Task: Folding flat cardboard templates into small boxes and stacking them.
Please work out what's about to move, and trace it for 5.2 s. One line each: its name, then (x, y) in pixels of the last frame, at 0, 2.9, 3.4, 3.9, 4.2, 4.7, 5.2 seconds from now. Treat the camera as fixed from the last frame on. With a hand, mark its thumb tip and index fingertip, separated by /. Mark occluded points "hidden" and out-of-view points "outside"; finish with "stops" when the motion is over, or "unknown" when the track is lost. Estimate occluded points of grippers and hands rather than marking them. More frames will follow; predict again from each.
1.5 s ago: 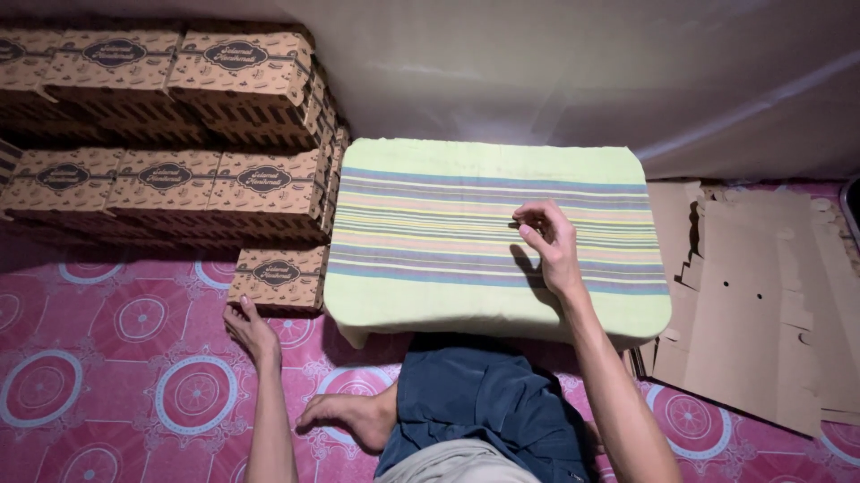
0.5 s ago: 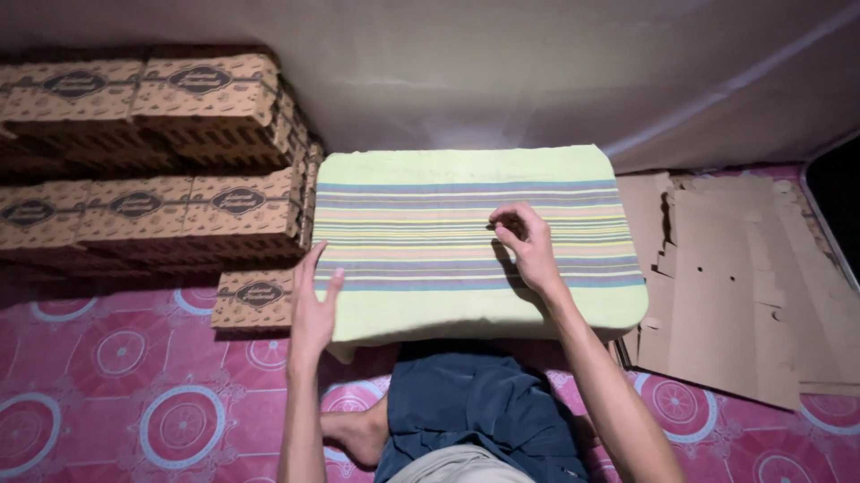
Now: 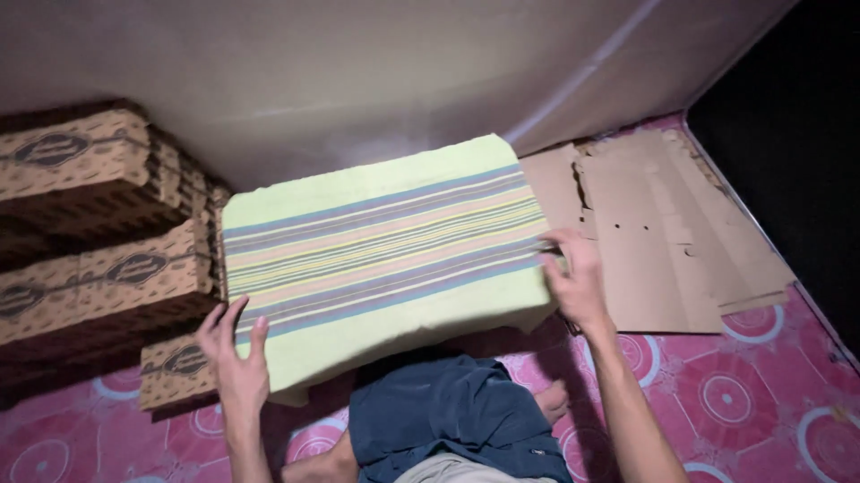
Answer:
brown cardboard box template with two holes: (642, 247) (647, 262) (643, 263) (651, 248) (620, 174) (421, 232) (403, 244)
right hand: (546, 261)/(545, 240) (608, 357)/(610, 337) (611, 349)/(613, 341) (670, 266)/(680, 270) (625, 223)/(623, 231) (370, 309)/(372, 307) (513, 257)/(499, 237)

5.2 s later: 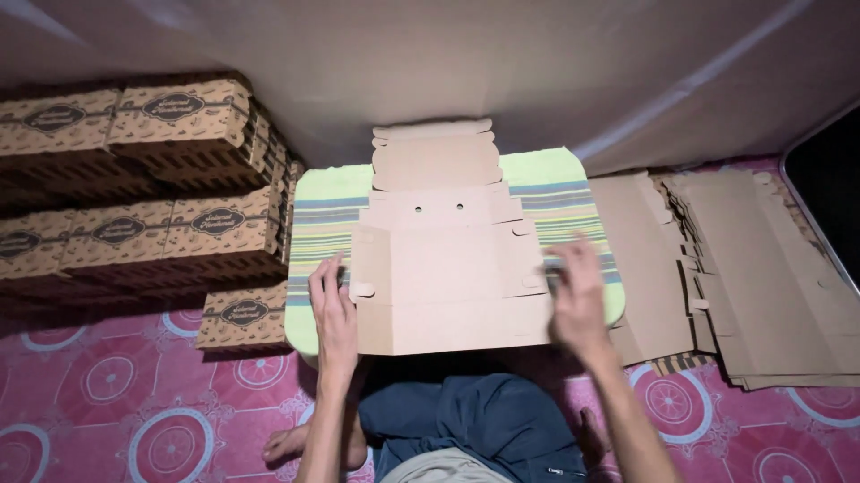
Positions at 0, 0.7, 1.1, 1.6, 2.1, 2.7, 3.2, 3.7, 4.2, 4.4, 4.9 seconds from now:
left hand: (339, 289)/(343, 250) (398, 283)/(412, 260) (419, 265)/(415, 256) (452, 261)/(445, 236) (474, 316)/(457, 246) (474, 308)/(454, 246) (476, 310)/(455, 248) (476, 309)/(454, 244) (476, 315)/(454, 245) (476, 299)/(453, 244) (473, 290)/(451, 244)
right hand: (553, 273)/(542, 249) (508, 274)/(505, 235) (460, 282)/(471, 237) (457, 276)/(465, 229) (473, 273)/(466, 231) (467, 233)/(467, 193) (482, 295)/(474, 252) (467, 231)/(466, 195) (483, 314)/(477, 269) (472, 255)/(469, 215) (468, 241)/(471, 207)

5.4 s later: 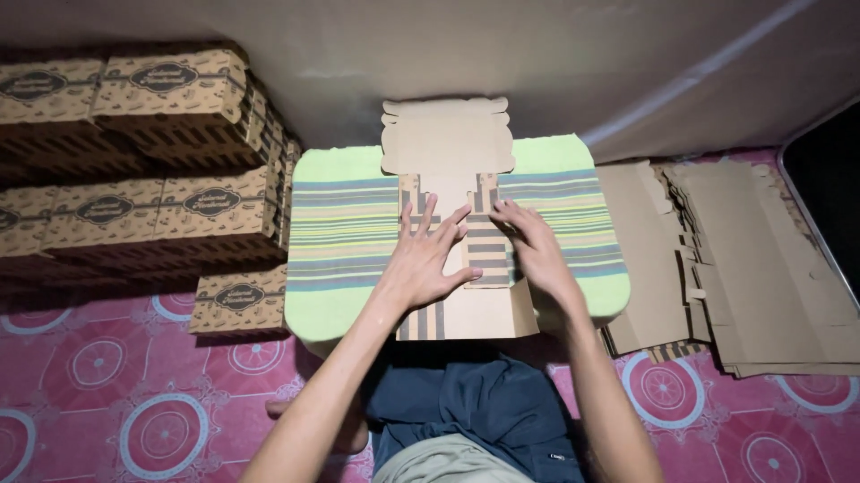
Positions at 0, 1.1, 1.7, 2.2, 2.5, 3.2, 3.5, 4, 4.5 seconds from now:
brown cardboard box template with two holes: (451, 224) (451, 225) (450, 226) (448, 222) (452, 219) (456, 208) stops
left hand: (484, 275)/(457, 234) (487, 296)/(462, 232) (488, 299)/(463, 234) (441, 330)/(422, 283) (418, 319)/(408, 280) (408, 254)/(409, 246) (391, 242)/(409, 243) (387, 246)/(389, 218) (399, 244)/(385, 226)
right hand: (515, 239)/(489, 215) (484, 243)/(479, 202) (491, 274)/(489, 234) (494, 338)/(493, 305) (505, 311)/(513, 277) (529, 237)/(518, 229) (523, 230)/(515, 230) (433, 288)/(416, 258) (429, 266)/(403, 243)

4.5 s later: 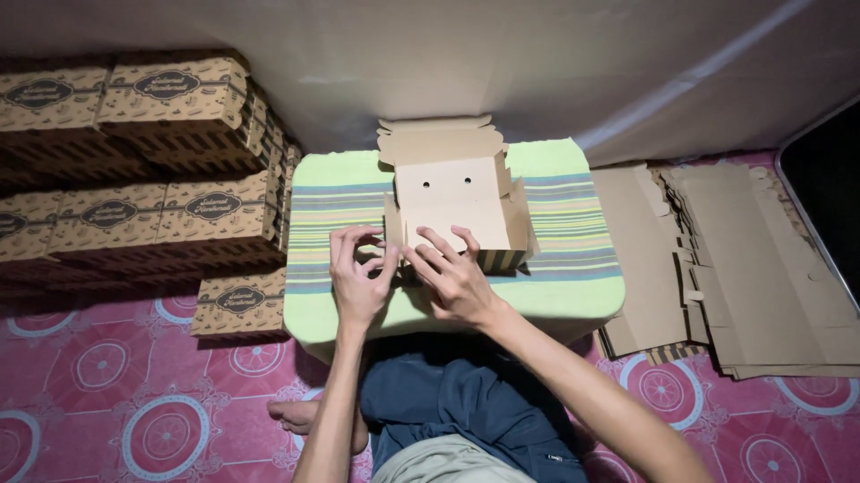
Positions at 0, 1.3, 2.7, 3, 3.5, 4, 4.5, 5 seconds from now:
left hand: (395, 248)/(381, 230) (403, 254)/(379, 226) (394, 251)/(379, 228) (397, 254)/(380, 229) (399, 255)/(381, 231) (401, 261)/(388, 234) (408, 254)/(410, 243) (407, 260)/(404, 246)
right hand: (425, 269)/(399, 247) (419, 274)/(401, 253) (409, 273)/(401, 256) (412, 273)/(401, 252) (410, 275)/(400, 254) (407, 272)/(402, 255) (428, 267)/(432, 259) (410, 257)/(409, 266)

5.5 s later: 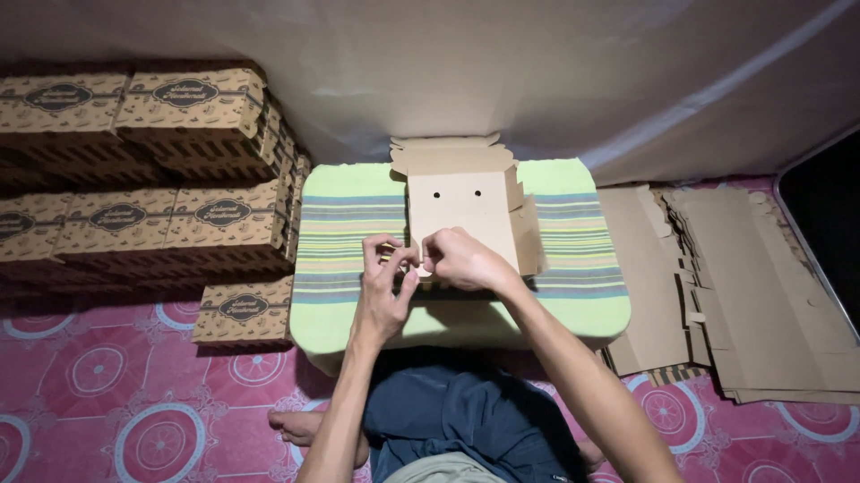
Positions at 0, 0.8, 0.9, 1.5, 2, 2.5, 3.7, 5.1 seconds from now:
left hand: (416, 271)/(417, 264) (406, 262)/(410, 270) (404, 262)/(408, 272) (439, 274)/(434, 264) (527, 275)/(531, 257) (516, 272)/(523, 252) stops
right hand: (440, 272)/(431, 281) (534, 253)/(543, 238) (534, 251)/(546, 232) (524, 266)/(530, 247) (528, 262)/(530, 249) (530, 258)/(532, 247) (523, 257)/(525, 246) (523, 258)/(527, 248)

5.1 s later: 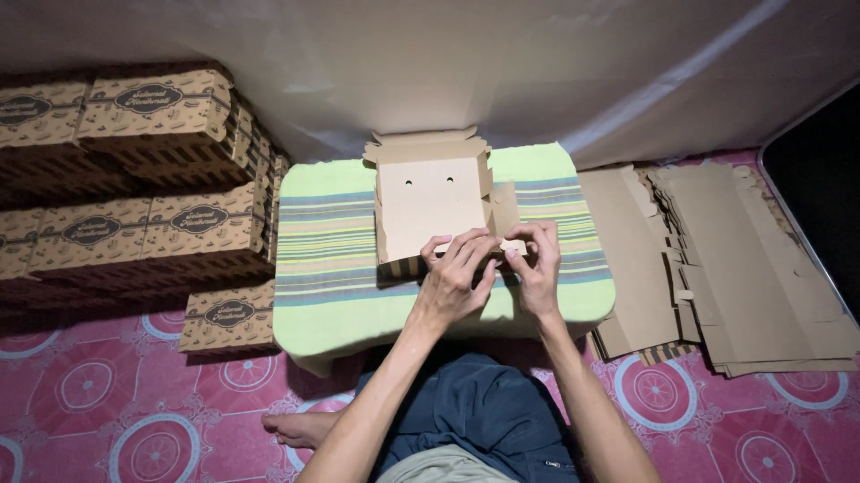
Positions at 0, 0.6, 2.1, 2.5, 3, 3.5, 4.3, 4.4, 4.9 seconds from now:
left hand: (493, 260)/(504, 238) (493, 261)/(505, 239) (495, 241)/(487, 219) (495, 240)/(489, 215) (497, 240)/(493, 218) (490, 242)/(492, 219) (491, 247)/(495, 244) (487, 246)/(498, 244) (456, 235)/(453, 210)
right hand: (503, 248)/(506, 237) (506, 245)/(510, 235) (503, 249)/(507, 237) (504, 248)/(510, 237) (504, 248)/(510, 237) (505, 249)/(509, 237) (507, 247)/(497, 237) (502, 247)/(500, 240) (484, 259)/(497, 254)

